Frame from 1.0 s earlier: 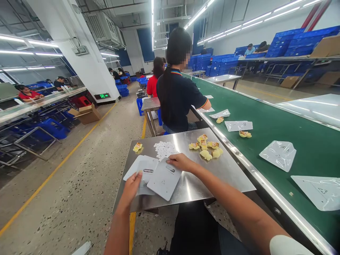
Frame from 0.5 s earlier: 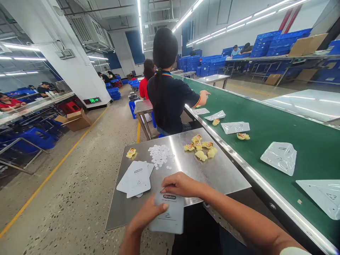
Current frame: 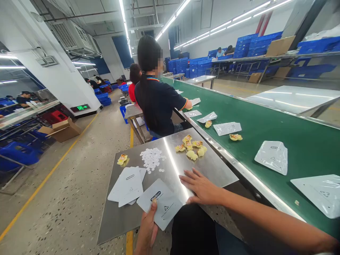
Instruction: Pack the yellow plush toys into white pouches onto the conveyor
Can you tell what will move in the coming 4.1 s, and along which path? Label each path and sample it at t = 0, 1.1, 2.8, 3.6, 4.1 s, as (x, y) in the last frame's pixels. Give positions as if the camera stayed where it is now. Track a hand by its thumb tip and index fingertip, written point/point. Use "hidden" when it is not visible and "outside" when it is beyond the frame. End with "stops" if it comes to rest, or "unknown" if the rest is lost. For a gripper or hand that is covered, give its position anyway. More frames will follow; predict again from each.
white pouch: (160, 203) (208, 193) (265, 208) outside outside
white pouch: (193, 113) (193, 113) (193, 113) (193, 113) (239, 134)
yellow plush toy: (236, 137) (254, 148) hidden hidden hidden
left hand: (153, 200)/(152, 194) (221, 200)/(215, 199) unknown
right hand: (188, 202)/(179, 181) (252, 142)/(253, 141) (293, 216)/(281, 215) (250, 153)/(244, 145) (216, 140)/(217, 142)

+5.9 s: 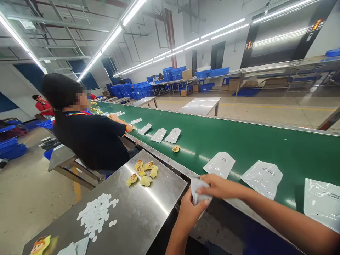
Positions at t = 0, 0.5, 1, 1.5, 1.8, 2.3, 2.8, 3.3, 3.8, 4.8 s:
white pouch: hidden outside outside outside outside outside outside (130, 241) (150, 221) (152, 228)
yellow plush toy: (176, 149) (181, 150) (160, 177) (161, 176) (161, 176) (161, 176) (161, 176) (161, 176) (162, 176) (166, 202)
small white disc: hidden hidden hidden hidden hidden (118, 200) (115, 208) hidden hidden hidden
left hand: (206, 199)/(200, 183) (98, 236)/(79, 239) outside outside outside outside outside/(117, 253) (153, 231)/(151, 225) (162, 216)/(162, 213) (177, 214)/(174, 205)
right hand: (196, 186)/(200, 186) (181, 152)/(180, 145) (156, 183)/(153, 175) outside (111, 217)/(110, 211) (118, 198)/(118, 201) (113, 206)/(112, 205) (129, 233)/(130, 235) (160, 177)/(164, 175) (167, 222)/(167, 222)

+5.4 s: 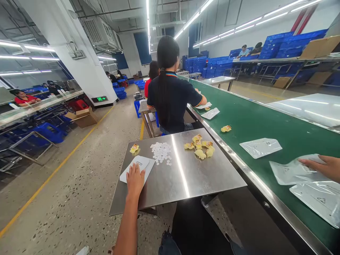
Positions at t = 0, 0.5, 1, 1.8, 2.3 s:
white pouch: (284, 171) (317, 180) stops
white pouch: (136, 170) (134, 169) (162, 205) (166, 187) (178, 189)

